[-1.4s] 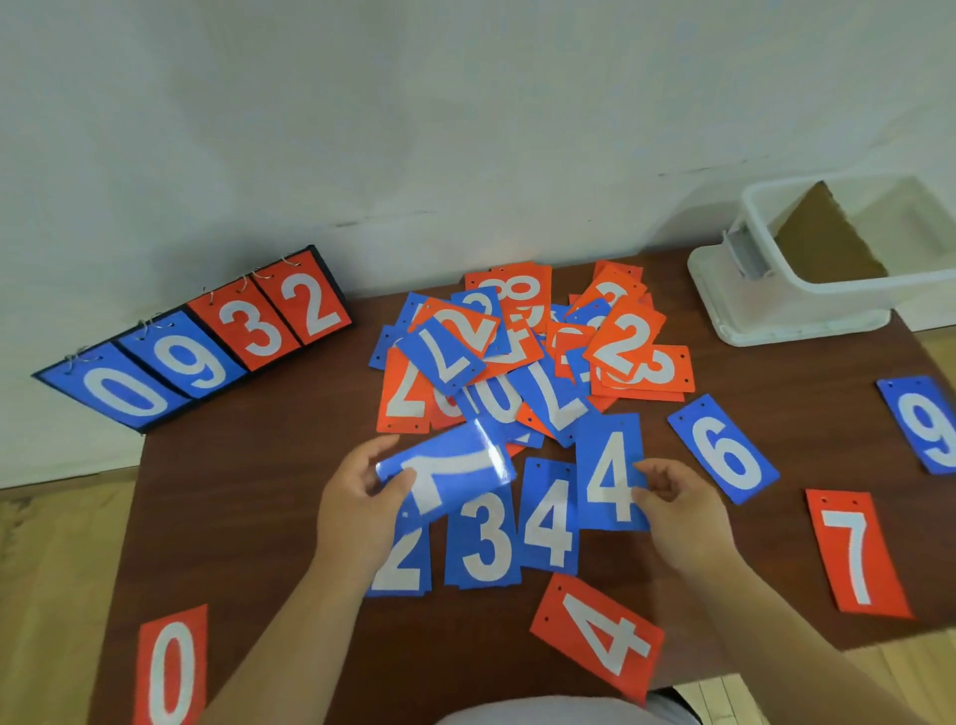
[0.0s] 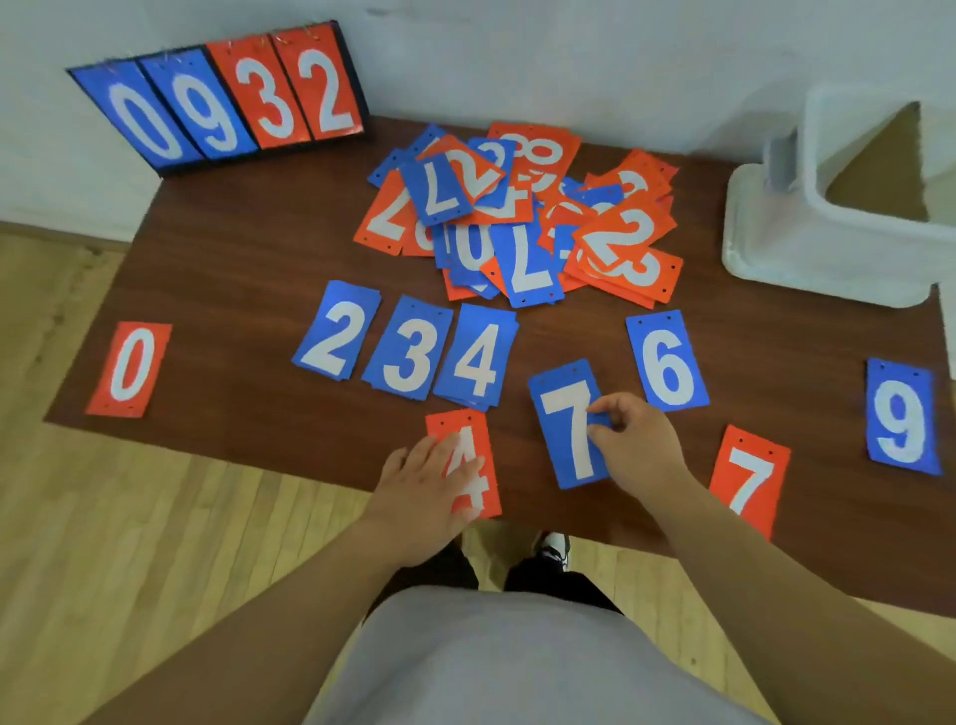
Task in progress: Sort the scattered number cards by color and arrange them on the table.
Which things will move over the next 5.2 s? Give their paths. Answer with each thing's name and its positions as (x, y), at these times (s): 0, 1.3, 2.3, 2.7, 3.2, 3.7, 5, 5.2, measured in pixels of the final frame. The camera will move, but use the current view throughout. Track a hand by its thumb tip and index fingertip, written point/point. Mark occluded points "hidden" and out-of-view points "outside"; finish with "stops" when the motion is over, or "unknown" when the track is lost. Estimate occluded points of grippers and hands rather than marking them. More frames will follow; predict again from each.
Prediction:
blue 7 card: (571, 423) (763, 383) stops
red 4 card: (465, 463) (455, 446) stops
blue 7 card: (526, 265) (526, 265) (526, 265) (524, 264) (527, 274) (530, 264) (611, 372) (679, 370)
blue 0 card: (471, 250) (471, 250) (471, 246) (471, 253) (455, 253) (410, 236) (773, 430) (853, 461)
left hand: (475, 502)/(476, 452) (663, 431)/(671, 380) (479, 258)/(440, 231) (471, 276)/(442, 244) (427, 260)/(411, 244) (368, 230)/(368, 223) (592, 393)/(607, 373) (675, 398)/(694, 386)
right hand: (594, 423)/(591, 413) (777, 393)/(788, 370) (607, 274)/(614, 257) (521, 296)/(525, 266) (531, 302)/(550, 261) (555, 264)/(570, 229) (820, 441)/(820, 426) (888, 482)/(897, 464)

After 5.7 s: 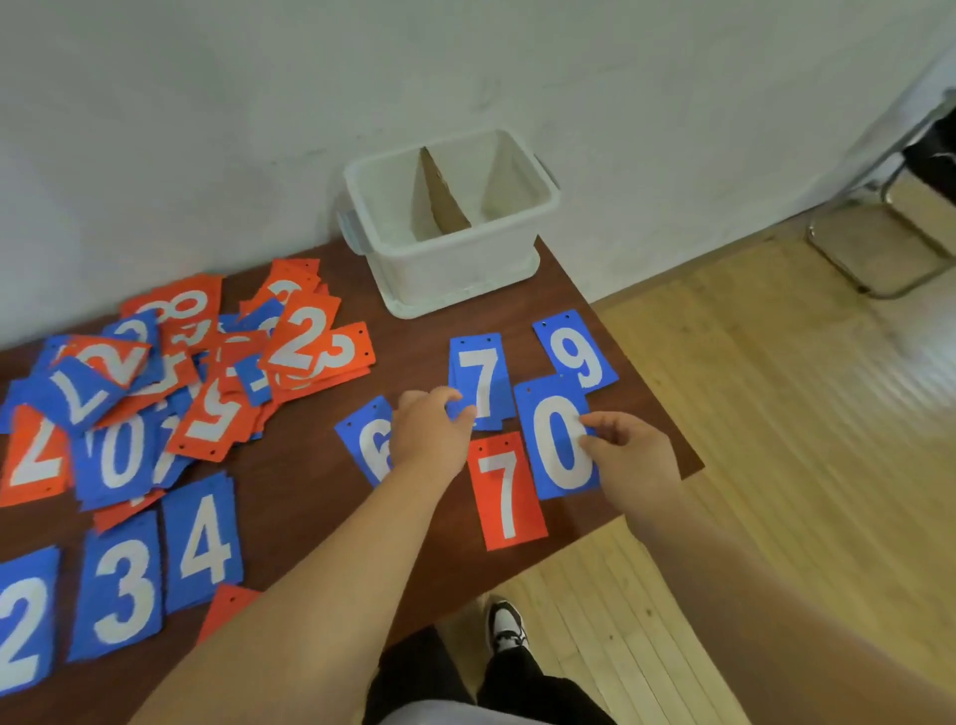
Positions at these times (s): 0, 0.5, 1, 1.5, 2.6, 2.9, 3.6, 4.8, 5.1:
blue 0 card: (559, 435) (123, 605) outside outside outside stops
blue 0 card: (118, 456) (118, 456) (118, 456) (118, 456) (117, 453) (134, 454) (14, 501) (31, 534) (76, 555)
red 5 card: (211, 417) (211, 417) (211, 417) (211, 417) (211, 417) (208, 414) (229, 416) (247, 419) (198, 465)
left hand: (468, 406)/(460, 396) (106, 652)/(90, 627) outside outside (75, 486)/(49, 471) (108, 474)/(75, 461) outside outside outside
right hand: (584, 434)/(582, 419) (171, 590)/(160, 584) outside outside (169, 472)/(194, 431) (170, 460)/(190, 411) (200, 442)/(250, 409) (236, 436)/(277, 404) (225, 442)/(218, 418)

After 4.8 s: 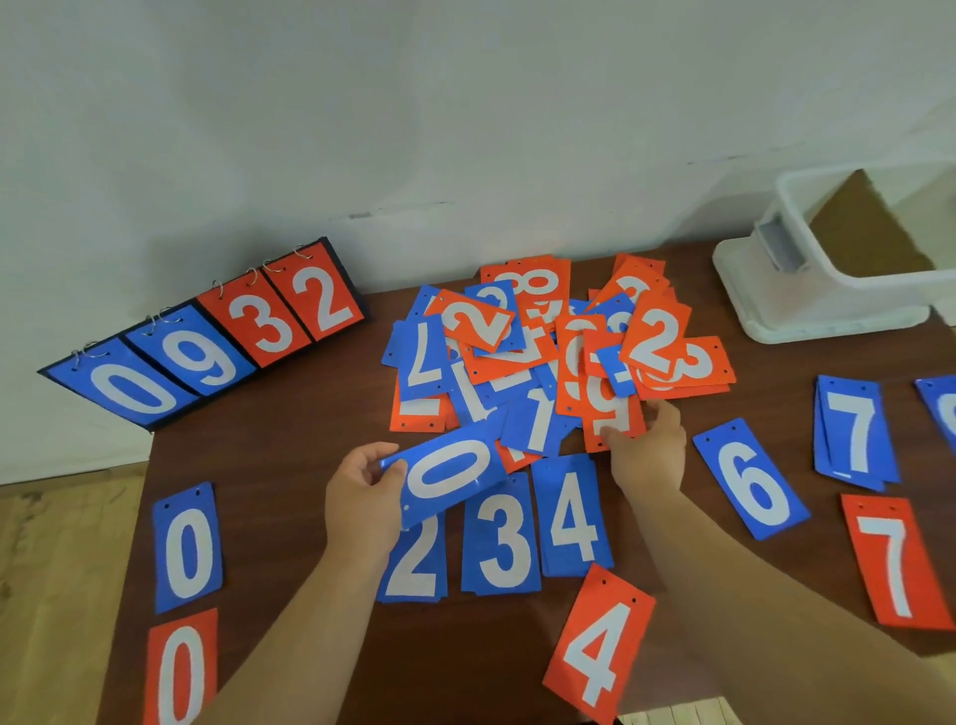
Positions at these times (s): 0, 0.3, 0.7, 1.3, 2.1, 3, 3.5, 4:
blue 0 card: (447, 469) (531, 508) (563, 533) (368, 549) (184, 546) stops
red 5 card: (609, 410) (629, 454) (546, 437) (136, 626) (63, 709) (695, 625) (708, 622) (708, 622)
left hand: (404, 454)/(392, 446) (493, 463)/(491, 432) (525, 485)/(535, 446) (131, 666)/(126, 643) outside/(34, 719) (617, 663)/(628, 598) (622, 670)/(595, 598) (571, 586)/(524, 530)
right hand: (607, 425)/(646, 403) (669, 440)/(663, 414) (588, 442)/(617, 380) (373, 561)/(356, 566) (161, 581)/(166, 564) (724, 638)/(721, 627) (727, 616)/(713, 575) (687, 554)/(676, 511)

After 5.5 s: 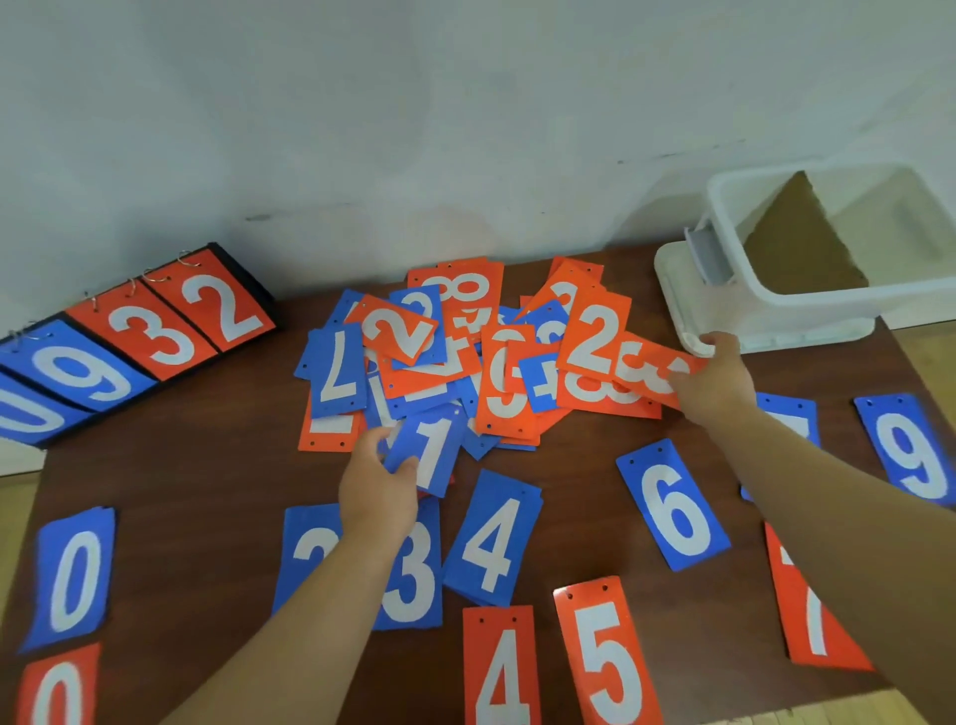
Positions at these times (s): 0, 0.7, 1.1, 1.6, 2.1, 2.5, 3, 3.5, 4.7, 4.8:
blue 1 card: (427, 448) (588, 669) (476, 615) (270, 638) (185, 553) (143, 571) stops
red 3 card: (656, 369) (603, 556) (432, 561) outside outside outside (265, 672) (407, 708) (409, 692) (409, 692)
left hand: (407, 453)/(388, 426) (548, 663)/(560, 582) (425, 653)/(416, 620) outside outside outside (193, 712)/(201, 676) outside/(371, 682) (377, 595)/(334, 539) (380, 594)/(339, 540)
right hand: (676, 372)/(704, 342) (620, 531)/(594, 536) (546, 596)/(545, 530) (293, 608)/(277, 594) (172, 540)/(159, 509) (123, 561)/(131, 543) (255, 699)/(247, 680) (414, 703)/(419, 677) (576, 555)/(584, 508) (576, 553)/(586, 509)

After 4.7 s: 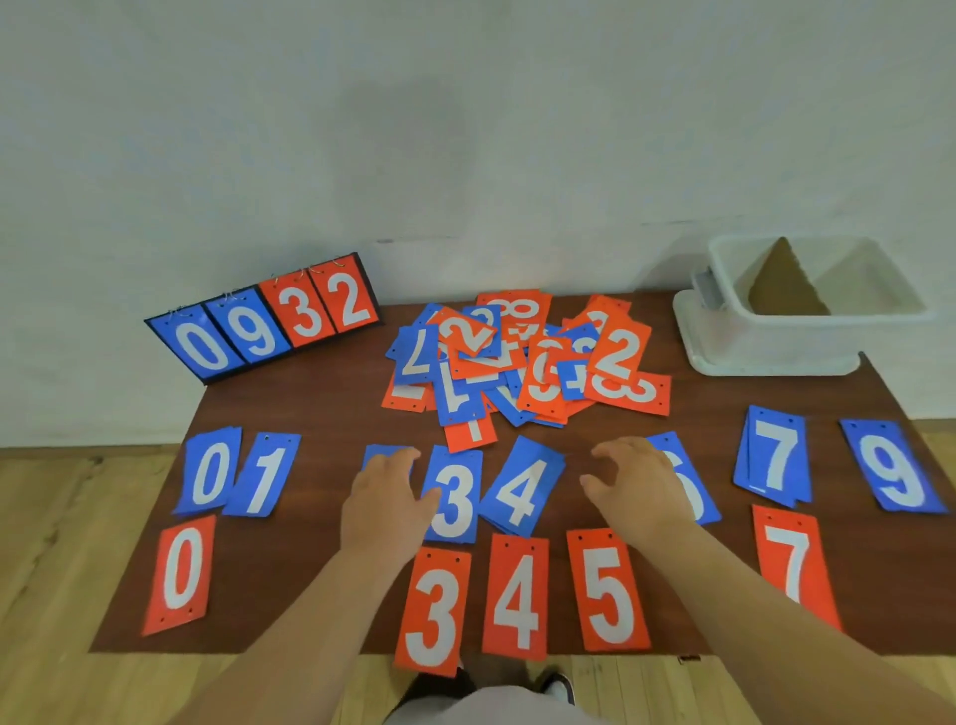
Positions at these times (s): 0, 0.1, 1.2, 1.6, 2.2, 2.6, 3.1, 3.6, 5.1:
red 1 card: (471, 433) (471, 433) (475, 428) (474, 432) (444, 453) (393, 479) (387, 537) (314, 505) (513, 551)
red 3 card: (630, 390) (630, 390) (629, 389) (623, 396) (633, 396) (643, 401) (436, 436) (245, 422) (419, 611)
left hand: (437, 483)/(412, 441) (438, 486)/(414, 445) (486, 426)/(447, 414) (485, 434)/(439, 413) (429, 453)/(394, 444) (362, 476)/(353, 460) (352, 494)/(362, 456) (255, 485)/(238, 443) (400, 616)/(405, 584)
right hand: (585, 473)/(595, 446) (586, 475)/(596, 449) (647, 399)/(666, 389) (644, 402)/(660, 384) (669, 392)/(671, 389) (669, 386)/(682, 359) (457, 412)/(411, 377) (379, 481)/(412, 438) (536, 536)/(516, 510)

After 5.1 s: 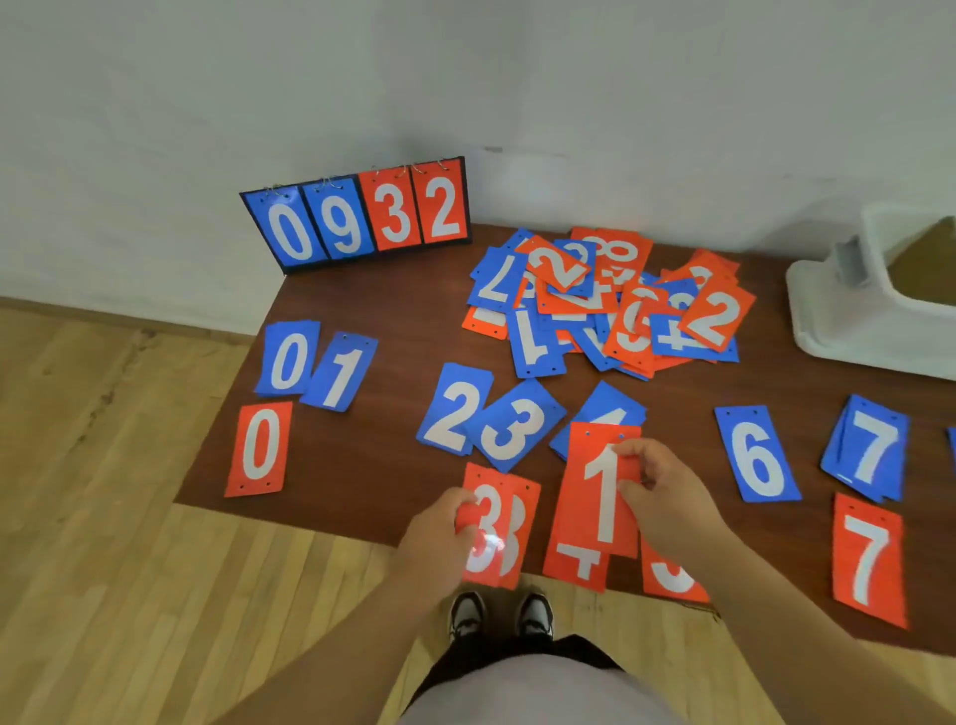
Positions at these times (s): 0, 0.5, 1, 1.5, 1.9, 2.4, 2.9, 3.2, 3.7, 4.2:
red 1 card: (600, 489) (569, 490) (355, 458) (300, 460) stops
left hand: (472, 527)/(479, 499) (481, 515)/(467, 484) (258, 472)/(244, 433) (234, 473)/(230, 427) (283, 448)/(277, 403) (491, 437)/(481, 390) (545, 382)/(529, 347) (549, 354)/(527, 330) (555, 360)/(525, 327) (544, 349)/(535, 326)
right hand: (628, 479)/(612, 451) (594, 477)/(578, 451) (372, 448)/(359, 425) (297, 452)/(317, 419) (352, 435)/(384, 397) (625, 483)/(662, 449) (694, 439)/(733, 410) (707, 374)/(735, 358) (685, 315)/(722, 307) (718, 321)/(735, 305)

